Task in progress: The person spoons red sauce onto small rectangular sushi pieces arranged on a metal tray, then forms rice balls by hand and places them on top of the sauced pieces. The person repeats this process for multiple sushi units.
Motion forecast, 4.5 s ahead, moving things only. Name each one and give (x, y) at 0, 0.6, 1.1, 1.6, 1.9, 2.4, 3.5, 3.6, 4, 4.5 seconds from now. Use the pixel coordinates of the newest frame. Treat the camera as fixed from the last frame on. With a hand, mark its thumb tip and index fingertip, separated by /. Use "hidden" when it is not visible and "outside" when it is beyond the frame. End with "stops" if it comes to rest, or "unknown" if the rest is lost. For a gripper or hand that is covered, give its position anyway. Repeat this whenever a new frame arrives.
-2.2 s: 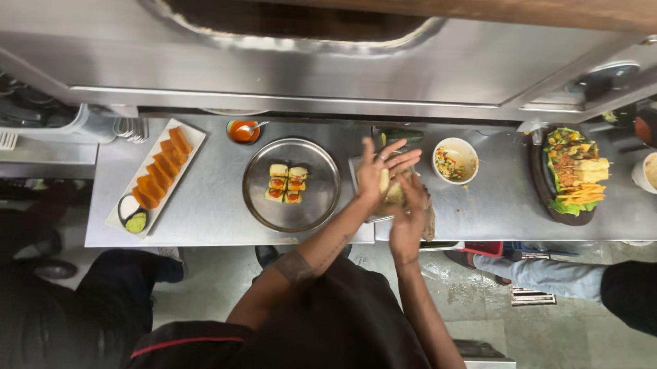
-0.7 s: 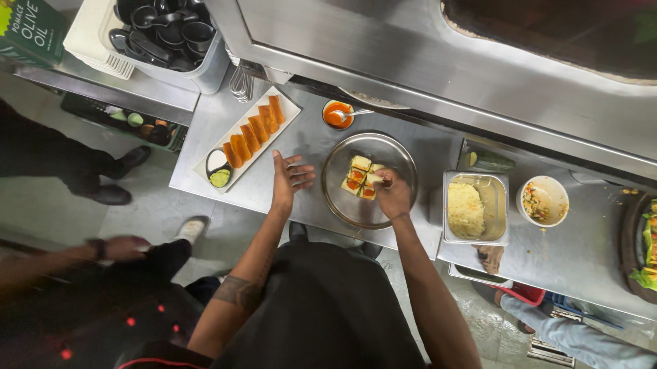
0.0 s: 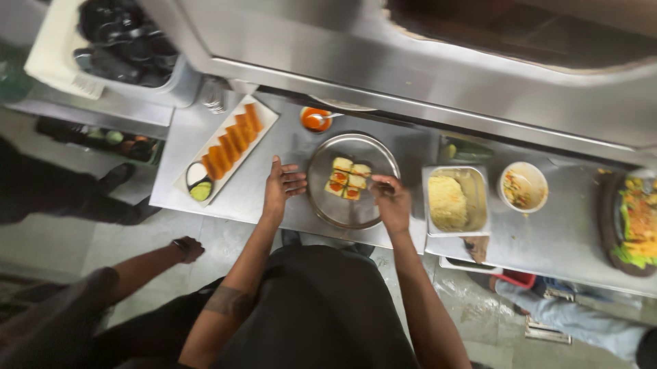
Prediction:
left hand: (274, 157)/(297, 167) (424, 217)/(419, 211) (419, 219)/(416, 214) (417, 184)/(405, 183) (445, 159)/(475, 177) (451, 160)/(482, 177) (449, 153)/(491, 176) (450, 155)/(488, 178) (447, 151)/(479, 160) (444, 152)/(484, 155)
right hand: (374, 186)/(374, 177) (423, 210)/(434, 209) (425, 219)/(431, 215) (449, 202)/(449, 196) (453, 200)/(452, 190) (462, 201)/(458, 194) (454, 208)/(452, 189) (452, 206)/(451, 192) (452, 222)/(456, 192) (447, 229)/(471, 187)

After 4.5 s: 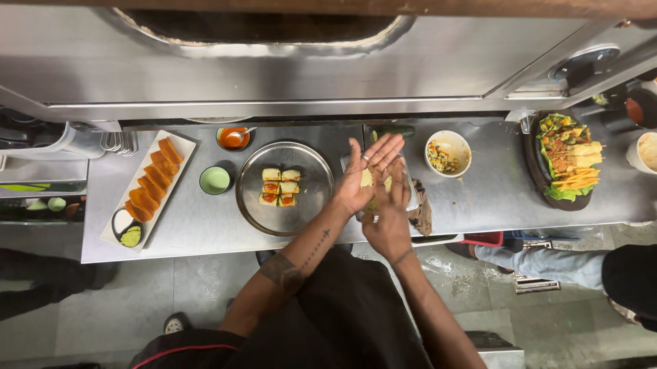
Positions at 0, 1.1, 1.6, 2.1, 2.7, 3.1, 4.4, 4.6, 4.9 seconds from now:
hand-formed rice ball: (366, 178) (330, 183) (317, 187) (266, 187) stops
hand-formed rice ball: hidden hidden hidden hidden hidden hidden (367, 188) (373, 183) (377, 179)
left hand: (349, 140)/(390, 134) (295, 149)/(345, 138) (276, 154)/(306, 145) (171, 208)/(206, 203) (199, 202)/(228, 203) (342, 212)/(340, 206) (362, 215)/(348, 203) (339, 185)/(335, 179) (357, 152)/(392, 158)
right hand: (371, 213)/(378, 167) (340, 202)/(348, 176) (324, 185)/(321, 181) (267, 185)/(267, 175) (275, 188)/(273, 179) (367, 183)/(366, 168) (369, 190)/(365, 183) (380, 182)/(373, 177) (380, 186)/(376, 174)

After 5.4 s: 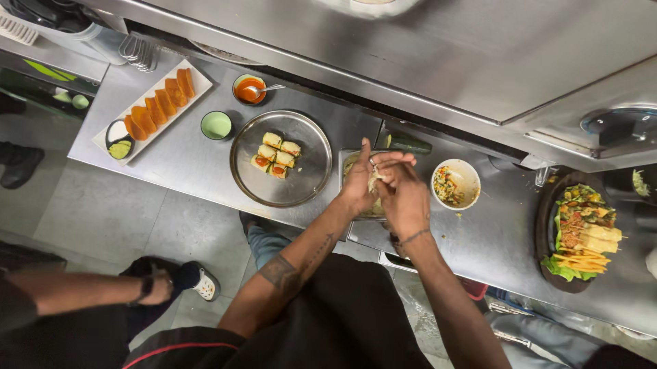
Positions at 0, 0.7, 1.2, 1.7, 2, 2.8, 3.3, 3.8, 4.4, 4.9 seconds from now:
hand-formed rice ball: (374, 181) (369, 180) (366, 180) (358, 184) (354, 187) (362, 190) stops
left hand: (362, 136)/(401, 155) (347, 138)/(386, 135) (352, 136)/(392, 132) (345, 138)/(386, 139) (345, 141)/(387, 143) (345, 141)/(383, 145) (348, 144)/(387, 148) (348, 143)/(397, 153) (338, 145)/(372, 143) (349, 142)/(389, 142)
right hand: (376, 184)/(383, 171) (372, 201)/(367, 169) (384, 201)/(384, 164) (386, 184)/(383, 165) (386, 180)/(383, 173) (367, 190)/(360, 174) (370, 190)/(366, 176) (361, 196)/(357, 184) (368, 219)/(354, 180) (365, 189)/(367, 172)

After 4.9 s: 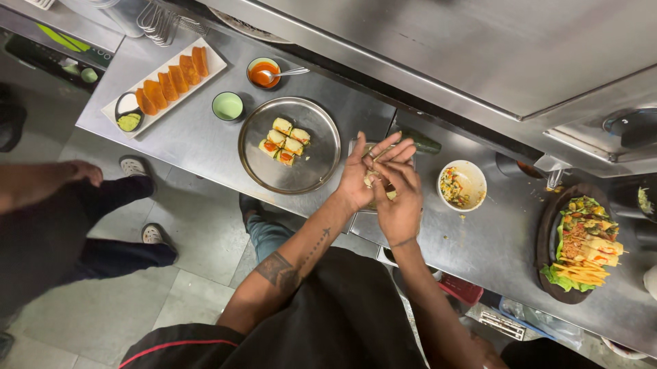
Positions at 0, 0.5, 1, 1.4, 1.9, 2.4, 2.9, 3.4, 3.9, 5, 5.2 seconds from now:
hand-formed rice ball: (370, 179) (370, 179) (371, 178) (376, 177) (382, 175) (387, 173) (398, 182) (291, 159) (288, 157) stops
left hand: (359, 132)/(399, 135) (371, 137)/(389, 130) (358, 135)/(391, 130) (376, 139)/(390, 132) (364, 135)/(387, 131) (381, 128)/(411, 133) (313, 112)/(347, 140) (161, 125)/(199, 142) (183, 127)/(216, 146) (195, 131)/(221, 146) (213, 130)/(237, 148)
right hand: (372, 179)/(375, 162) (348, 199)/(376, 166) (367, 193)/(384, 161) (347, 197)/(372, 174) (346, 198)/(370, 173) (385, 176)/(391, 167) (389, 184)/(403, 166) (291, 162)/(296, 152) (290, 161)/(292, 151) (299, 160)/(304, 150) (345, 165)/(343, 160)

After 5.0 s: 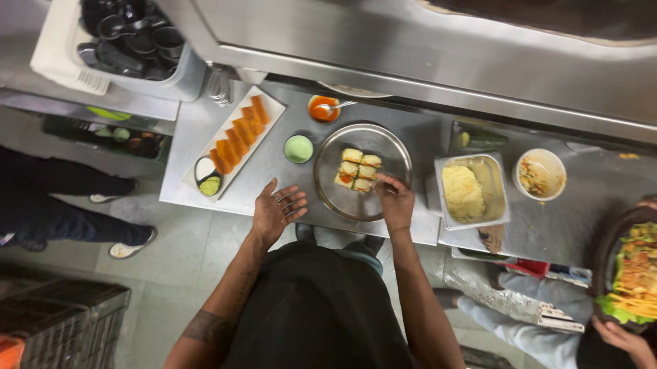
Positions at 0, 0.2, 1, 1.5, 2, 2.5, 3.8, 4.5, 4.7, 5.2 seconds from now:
steel container of rice: (472, 191) (472, 191) (473, 188) (473, 180) (472, 180) (474, 181) (484, 183) stops
hand-formed rice ball: hidden hidden hidden hidden hidden (458, 190) (475, 175) (454, 163) (458, 165) (468, 178)
left hand: (273, 180)/(297, 188) (290, 176)/(312, 186) (440, 192)/(435, 185) (436, 180)/(430, 173) (435, 181)/(430, 175) (438, 182)/(431, 174) (470, 129)/(486, 144) (453, 125)/(479, 137) (456, 125)/(489, 136) (461, 131)/(506, 153)
right hand: (375, 185)/(378, 174) (432, 184)/(427, 179) (452, 184)/(454, 168) (441, 189)/(433, 173) (441, 197)/(440, 197) (456, 195)/(454, 188) (494, 185)/(495, 174) (466, 192)/(467, 183) (468, 193)/(474, 185) (476, 178)/(473, 166)

